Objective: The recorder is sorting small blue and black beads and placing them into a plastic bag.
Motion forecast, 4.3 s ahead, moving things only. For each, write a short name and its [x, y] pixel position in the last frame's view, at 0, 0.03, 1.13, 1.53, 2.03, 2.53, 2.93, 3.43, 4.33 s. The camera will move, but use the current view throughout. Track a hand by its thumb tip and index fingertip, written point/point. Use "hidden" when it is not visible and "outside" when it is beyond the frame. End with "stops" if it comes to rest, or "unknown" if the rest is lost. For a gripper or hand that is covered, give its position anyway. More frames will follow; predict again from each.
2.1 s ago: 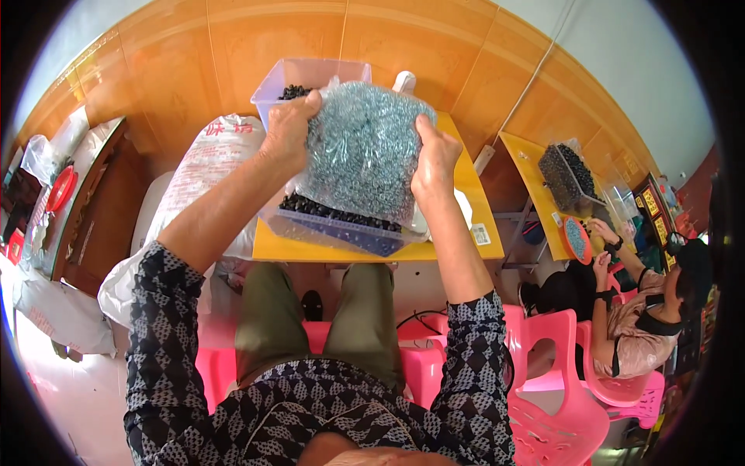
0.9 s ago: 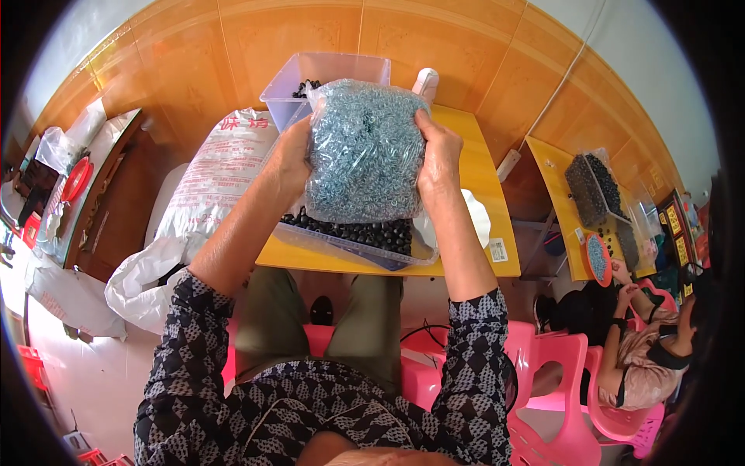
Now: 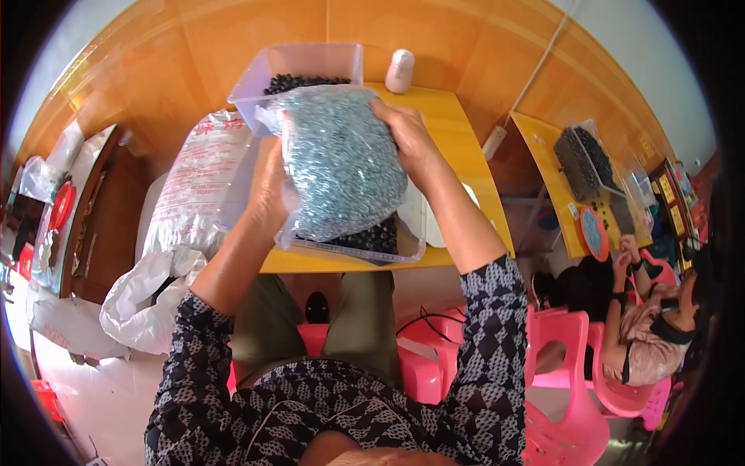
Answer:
clear plastic bag of blue beads: [340, 161] [337, 164] [303, 161] [270, 154] [253, 159] [256, 157] [261, 192] [270, 209] [279, 204]
clear plastic bin of black beads: [367, 235] [367, 235] [378, 205] [378, 196] [394, 178] [438, 166] [477, 116] [454, 110] [441, 102]
white scalloped plate: [442, 218] [442, 218] [442, 218] [442, 218] [442, 218] [442, 218] [442, 218] [442, 218] [369, 190]
left hand: [283, 117]/[323, 127] [278, 121]/[317, 129] [221, 166]/[257, 147] [182, 207]/[216, 184] [171, 218]/[201, 198] [184, 208]/[212, 193] [193, 230]/[220, 217] [210, 185]/[242, 177] [226, 178]/[256, 172]
right hand: [382, 93]/[364, 106] [380, 91]/[363, 108] [405, 214]/[406, 221] [411, 211]/[420, 214] [459, 196]/[455, 200] [521, 195]/[522, 198] [523, 147]/[522, 150] [486, 134]/[484, 136] [420, 185]/[425, 186]

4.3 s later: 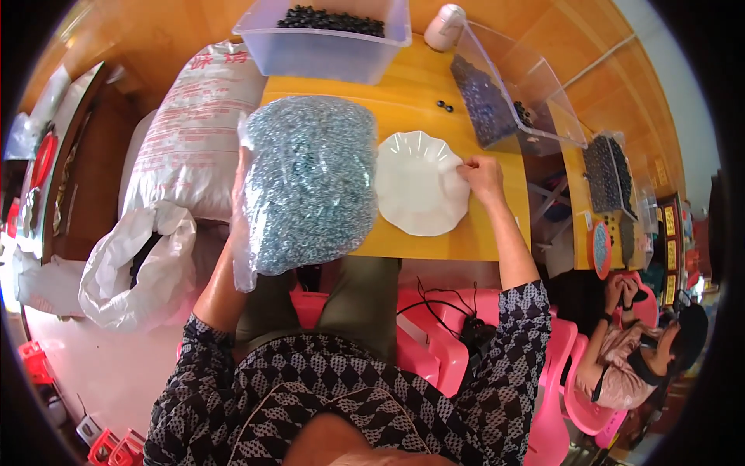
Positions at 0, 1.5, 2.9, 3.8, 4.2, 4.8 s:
clear plastic bag of blue beads: [309, 184] [280, 184] [314, 191] [306, 206] [311, 207] [313, 202]
white scalloped plate: [419, 183] [395, 123] stops
left hand: [241, 148]/[280, 139] [226, 172]/[258, 154] [302, 210]/[319, 222] [321, 181]/[320, 175] [322, 170]/[321, 164] [314, 152]/[313, 150]
right hand: [459, 169]/[462, 169] [285, 233]/[343, 159] [362, 204]/[378, 188] [343, 187]/[351, 186] [345, 173]/[348, 175] [349, 172]/[356, 175]

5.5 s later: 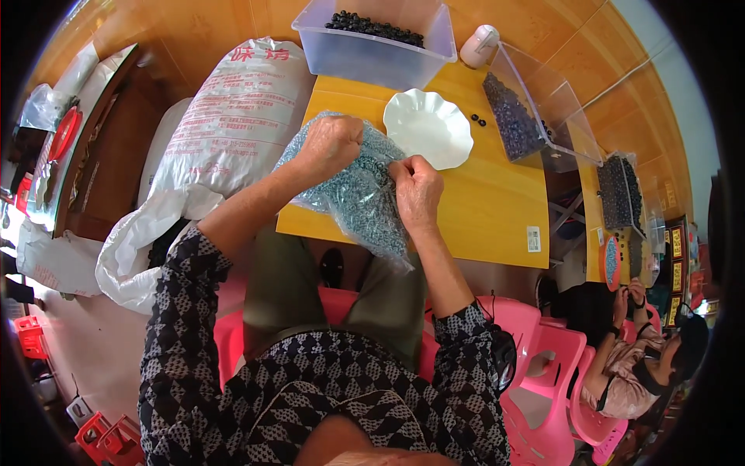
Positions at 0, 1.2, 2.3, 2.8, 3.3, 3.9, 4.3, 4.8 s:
clear plastic bag of blue beads: [352, 189] [356, 183] [389, 141] [397, 134] [398, 132] [399, 137] [411, 117] [414, 113]
left hand: [350, 141]/[350, 136] [328, 197]/[324, 130] [396, 99]/[382, 101] [416, 96]/[394, 98] [373, 47]/[361, 77] [386, 101]/[390, 88] [393, 56]/[395, 58] [404, 50]/[410, 48]
right hand: [398, 164]/[403, 168] [374, 237]/[427, 185] [408, 169]/[411, 143] [430, 156]/[422, 145] [437, 156]/[427, 140] [435, 157]/[422, 140] [455, 148]/[444, 132] [452, 148]/[439, 131]

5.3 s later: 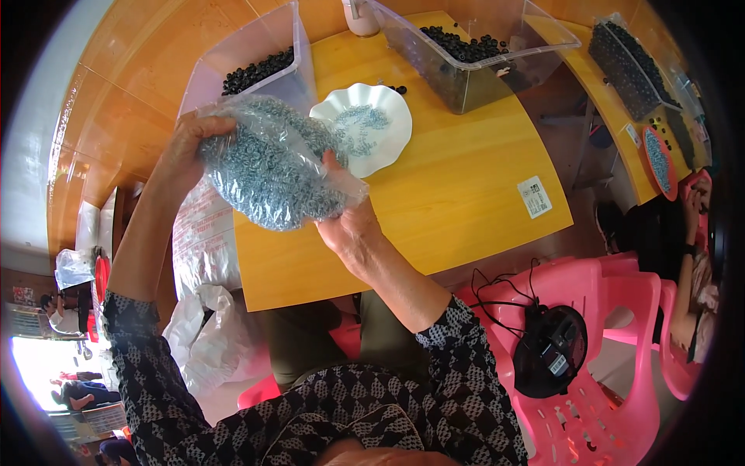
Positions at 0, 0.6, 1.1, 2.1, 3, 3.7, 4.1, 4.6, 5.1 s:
clear plastic bag of blue beads: [275, 163] [284, 178] [291, 188] [298, 192] [291, 158] [293, 137] [298, 136] [300, 130] [300, 129]
left hand: [229, 122]/[240, 113] [237, 140]/[239, 143] [260, 158]/[270, 154] [282, 160]/[292, 149] [288, 112]/[288, 115] [319, 81]/[313, 77] [300, 87]/[298, 88] [320, 78]/[311, 78] [315, 77]/[302, 78]
right hand: [334, 157]/[318, 148] [328, 177]/[313, 166] [330, 169]/[319, 164] [345, 181]/[340, 174] [349, 147]/[329, 141] [355, 133]/[335, 123] [356, 118]/[337, 112] [363, 126]/[340, 116] [358, 121]/[332, 111]

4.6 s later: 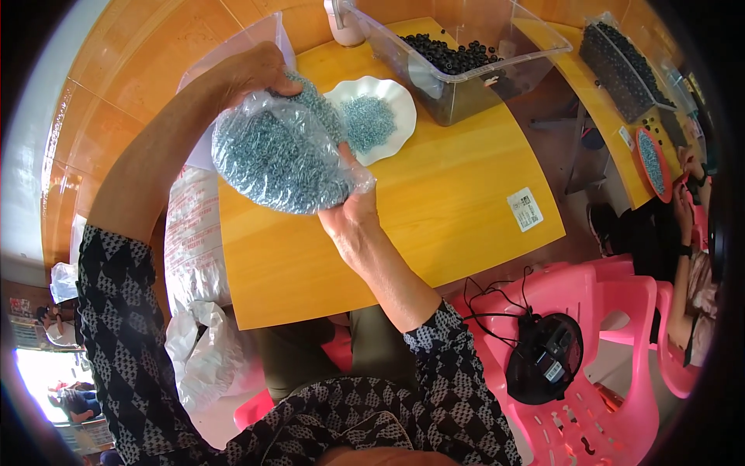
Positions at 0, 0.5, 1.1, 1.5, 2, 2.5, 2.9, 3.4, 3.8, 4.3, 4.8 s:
clear plastic bag of blue beads: [283, 149] [282, 148] [278, 143] [289, 166] [293, 175] [297, 182] [294, 191] [265, 215] [266, 192] [263, 174] [261, 174]
left hand: [301, 94]/[293, 94] [296, 94]/[283, 95] [285, 85]/[274, 90] [278, 100]/[268, 113] [308, 146]/[312, 129] [284, 161]/[291, 138] [273, 172]/[282, 148] [262, 181]/[269, 163] [272, 140]/[270, 135] [274, 97]/[270, 113] [241, 115]/[267, 115]
right hand: [346, 143]/[323, 132] [341, 138]/[315, 127] [348, 140]/[321, 127] [352, 152]/[328, 143] [356, 158]/[332, 148] [373, 142]/[356, 152] [355, 153]/[354, 150] [309, 197]/[301, 196] [327, 167]/[313, 165] [343, 166]/[324, 155] [339, 165]/[312, 153]

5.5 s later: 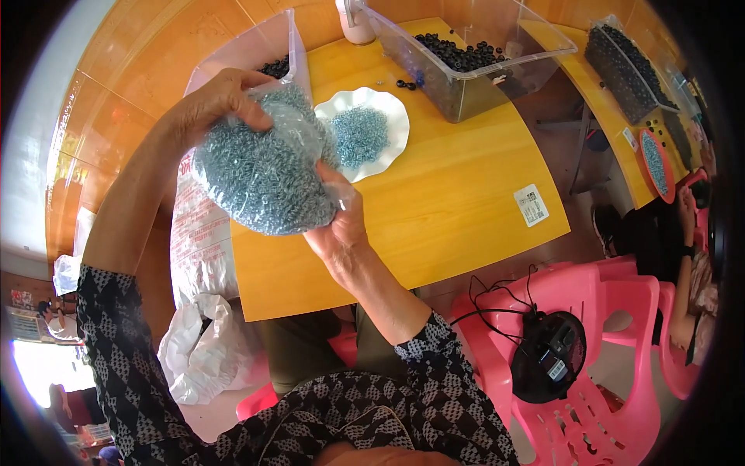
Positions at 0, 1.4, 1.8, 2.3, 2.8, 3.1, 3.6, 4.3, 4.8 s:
clear plastic bag of blue beads: [265, 163] [261, 171] [266, 176] [274, 160] [272, 170] [276, 173] [277, 175] [275, 164] [277, 164]
left hand: [277, 106]/[285, 93] [272, 145]/[296, 119] [311, 156]/[310, 119] [291, 131]/[298, 120] [306, 132]/[308, 118] [311, 154]/[312, 119] [313, 151]/[312, 116] [313, 137]/[319, 117] [313, 129]/[313, 123]
right hand: [326, 158]/[301, 145] [319, 164]/[295, 153] [322, 152]/[293, 153] [335, 145]/[313, 141] [329, 154]/[303, 148] [328, 150]/[307, 143] [323, 152]/[307, 147] [325, 141]/[301, 138] [327, 136]/[303, 131]

